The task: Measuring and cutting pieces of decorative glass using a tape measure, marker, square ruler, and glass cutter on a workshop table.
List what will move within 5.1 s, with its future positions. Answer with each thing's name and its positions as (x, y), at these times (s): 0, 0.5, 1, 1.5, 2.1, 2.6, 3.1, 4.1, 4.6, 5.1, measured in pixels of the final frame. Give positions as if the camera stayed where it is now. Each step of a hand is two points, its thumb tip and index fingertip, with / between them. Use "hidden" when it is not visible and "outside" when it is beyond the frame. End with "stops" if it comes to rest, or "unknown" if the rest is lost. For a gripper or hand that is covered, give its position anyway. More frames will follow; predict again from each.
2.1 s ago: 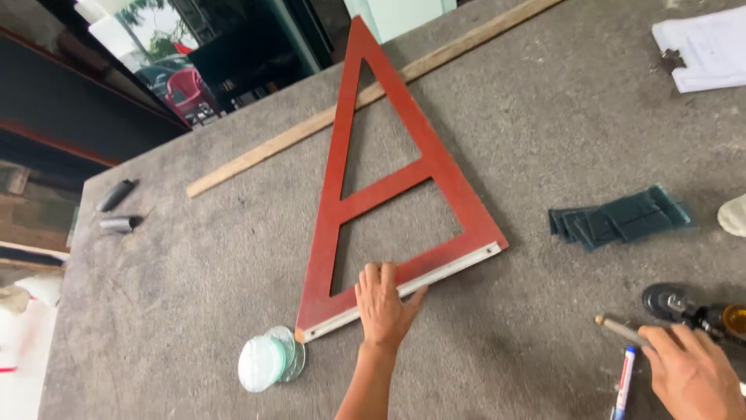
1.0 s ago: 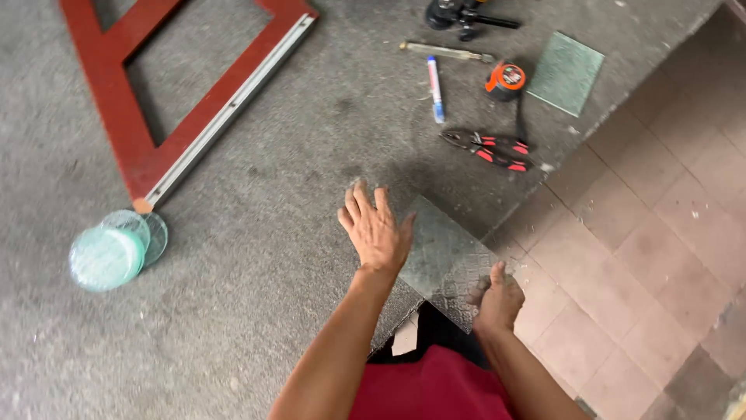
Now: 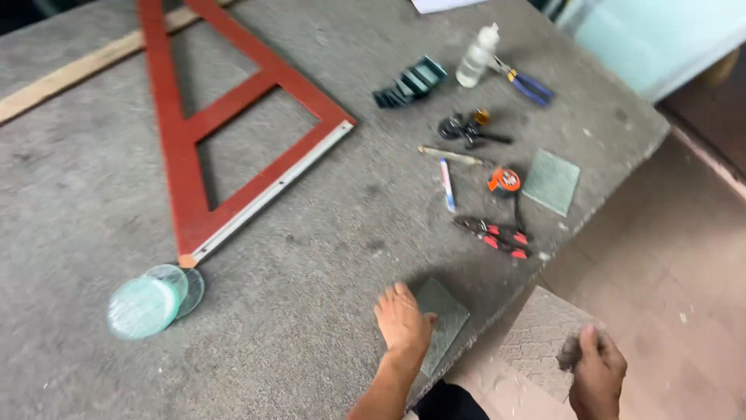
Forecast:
black suction-cup circle cutter: (470, 128) (470, 128) (470, 128) (470, 105) (456, 273) (447, 285) (434, 273) stops
patterned glass piece: (550, 343) (418, 269) (407, 280) stops
patterned glass piece: (429, 324) (258, 386) outside stops
left hand: (429, 319)/(403, 302) (239, 405)/(237, 406) (375, 369)/(344, 370) (416, 379)/(390, 373) (456, 301)/(411, 270) (443, 311)/(416, 279) (435, 297)/(402, 267) (434, 285)/(395, 263) (435, 293)/(399, 265) (432, 296)/(404, 271)
right hand: (589, 332)/(574, 338) (418, 240)/(423, 246) (513, 141)/(511, 131) (488, 119)/(484, 114) (473, 280)/(470, 273) (465, 285)/(462, 281) (472, 246)/(470, 244) (473, 242)/(469, 240) (472, 239)/(467, 243) (466, 243)/(466, 236)

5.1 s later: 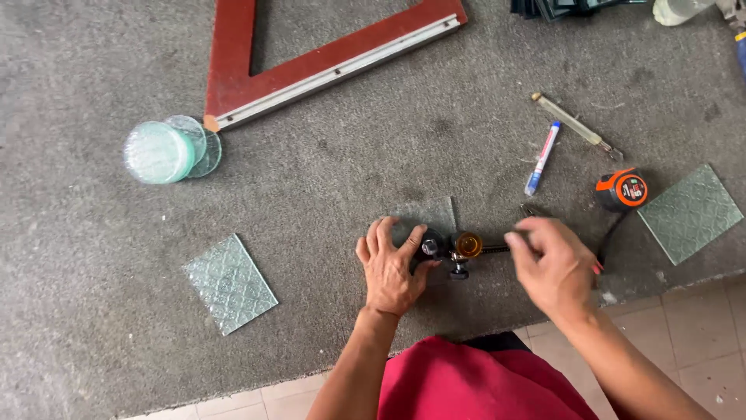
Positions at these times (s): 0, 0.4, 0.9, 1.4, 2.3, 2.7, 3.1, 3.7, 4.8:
black suction-cup circle cutter: (459, 249) (450, 244) (452, 250) (467, 246) (451, 272) (416, 263) (393, 281) (398, 256) (455, 239)
left hand: (439, 265)/(425, 226) (433, 265)/(424, 227) (433, 268)/(421, 235) (395, 220)/(347, 172) (417, 211)/(370, 130) (376, 211)/(340, 174) (430, 352)/(443, 317) (438, 319)/(433, 324) (421, 325)/(427, 312)
right hand: (507, 237)/(512, 230) (425, 244)/(436, 244) (418, 227)/(435, 235) (539, 255)/(538, 252) (466, 293)/(482, 308) (437, 300)/(444, 305) (388, 289)/(360, 267) (367, 266)/(346, 224) (476, 243)/(515, 225)

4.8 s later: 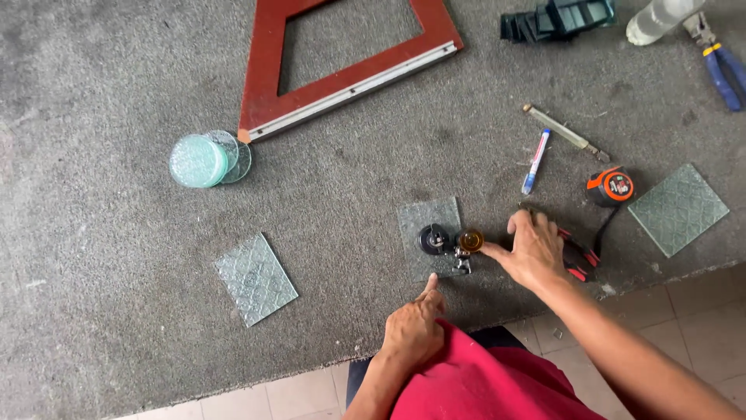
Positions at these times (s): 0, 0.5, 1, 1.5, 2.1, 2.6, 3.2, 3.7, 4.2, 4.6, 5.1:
pen-style glass cutter: (567, 132) (567, 132) (567, 132) (567, 132) (567, 132) (567, 132) (557, 156) (517, 326) (463, 330) (459, 325) (557, 381)
black suction-cup circle cutter: (459, 245) (535, 218) (498, 239) (443, 270) (611, 179) (667, 124) (648, 132) stops
patterned glass piece: (434, 238) (434, 238) (434, 238) (434, 238) (428, 262) (424, 262) (429, 262) (447, 287) (440, 293) stops
left hand: (428, 325)/(434, 313) (430, 339)/(420, 323) (403, 285)/(395, 277) (415, 281)/(404, 245) (419, 271)/(393, 259) (406, 308)/(408, 304) (420, 283)/(400, 284) (415, 272)/(422, 255) (391, 304)/(366, 266) (395, 306)/(371, 265) (402, 297)/(378, 261)
right hand: (479, 248)/(515, 231) (508, 243)/(511, 239) (435, 202)/(436, 200) (433, 274)/(441, 251) (577, 214)/(590, 203) (658, 157)/(673, 144) (569, 174)/(574, 168) (521, 345)/(521, 342) (468, 349)/(473, 342) (461, 343)/(469, 334) (527, 363)/(515, 364)

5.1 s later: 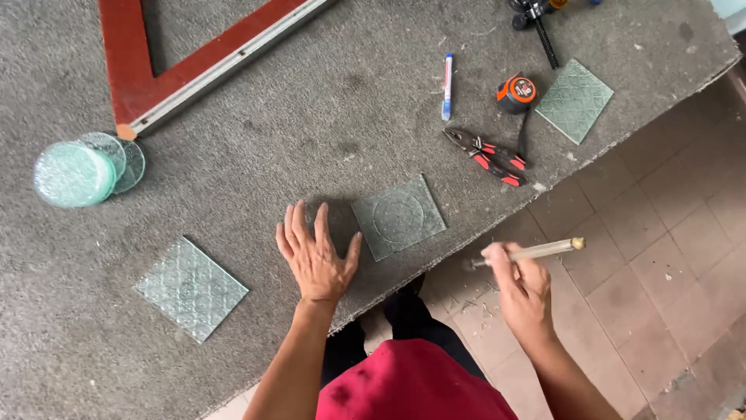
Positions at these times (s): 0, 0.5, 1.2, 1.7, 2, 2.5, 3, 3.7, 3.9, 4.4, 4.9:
pen-style glass cutter: (527, 253) (487, 253) (470, 255) (460, 255) (457, 257) (460, 208) (449, 197) (461, 208) (521, 233) (539, 306) (530, 353)
patterned glass piece: (399, 217) (399, 217) (399, 217) (399, 217) (399, 217) (399, 217) (399, 217) (399, 217) (399, 217) (400, 204) (424, 245)
left hand: (359, 235)/(324, 204) (376, 226)/(329, 195) (373, 222)/(324, 196) (375, 222)/(325, 194) (374, 223)/(327, 193) (376, 222)/(329, 190) (375, 219)/(328, 188) (376, 219)/(330, 190) (366, 216)/(330, 207) (370, 204)/(349, 207) (403, 232)/(389, 209)
right hand: (495, 250)/(484, 257) (460, 245)/(457, 236) (449, 245)/(454, 244) (443, 244)/(450, 246) (438, 240)/(446, 250) (441, 196)/(447, 205) (433, 187)/(441, 195) (439, 201)/(443, 203) (481, 227)/(480, 221) (524, 297)/(542, 273) (523, 346)/(506, 334)

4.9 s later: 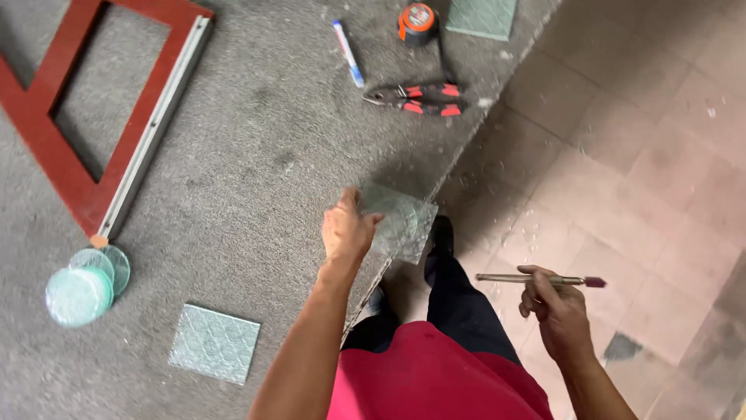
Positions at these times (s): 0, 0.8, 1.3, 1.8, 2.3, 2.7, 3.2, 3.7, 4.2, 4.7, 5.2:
pen-style glass cutter: (540, 279) (451, 288) (465, 277) (466, 268) (492, 288) (498, 313) (419, 242) (362, 235) (356, 246) (356, 246) (395, 245)
patterned glass piece: (394, 222) (393, 228) (393, 231) (395, 231) (388, 229) (330, 222) (305, 232) (302, 239) stops
left hand: (380, 217)/(359, 202) (378, 226)/(352, 203) (378, 228)/(357, 206) (380, 231)/(363, 200) (379, 229)/(353, 202) (328, 243)/(328, 238) (316, 274)/(314, 294) (291, 280)/(263, 288) (292, 279)/(263, 286) (294, 277)/(264, 285) (291, 255)/(256, 257)
right hand: (538, 274)/(519, 269) (474, 283)/(454, 280) (487, 277)/(470, 273) (489, 268)/(473, 267) (499, 287)/(497, 288) (503, 298)/(496, 287) (406, 256)/(391, 247) (341, 244)/(340, 243) (333, 249)/(337, 250) (333, 247)/(338, 251) (375, 253)/(371, 247)

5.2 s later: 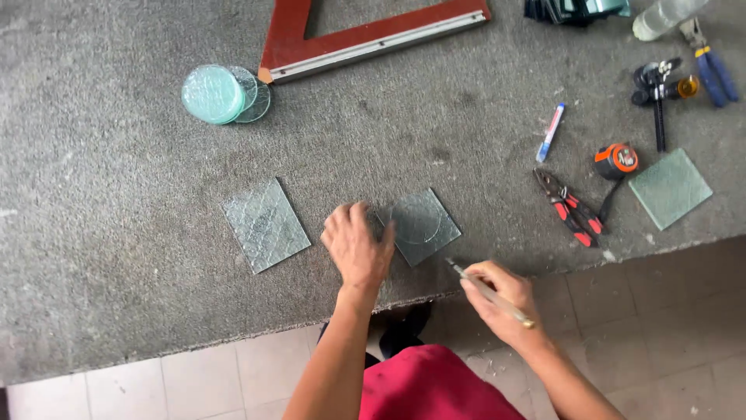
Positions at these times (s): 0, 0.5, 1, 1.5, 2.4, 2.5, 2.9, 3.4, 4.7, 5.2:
pen-style glass cutter: (490, 293) (541, 355) (582, 348) (570, 335) (607, 334) (602, 330) (656, 350) (656, 345) (634, 323) (622, 320)
patterned glass piece: (417, 224) (414, 224) (498, 264) (539, 280) (573, 283) (576, 282) (583, 284) (576, 289) (568, 254) (557, 256)
left hand: (392, 227)/(368, 206) (408, 219)/(382, 192) (483, 252)/(476, 245) (523, 266)/(517, 263) (557, 273)/(549, 270) (564, 273)/(554, 270) (573, 277)/(561, 274) (559, 285)/(553, 284) (561, 261)/(546, 253) (552, 262)/(537, 261)
right hand: (465, 284)/(466, 277) (541, 350)/(552, 332) (586, 344)/(576, 337) (598, 338)/(572, 328) (628, 332)/(607, 324) (625, 333)/(605, 323) (681, 359)/(667, 349) (678, 347)/(665, 352) (661, 322)/(641, 314) (643, 317)/(624, 317)

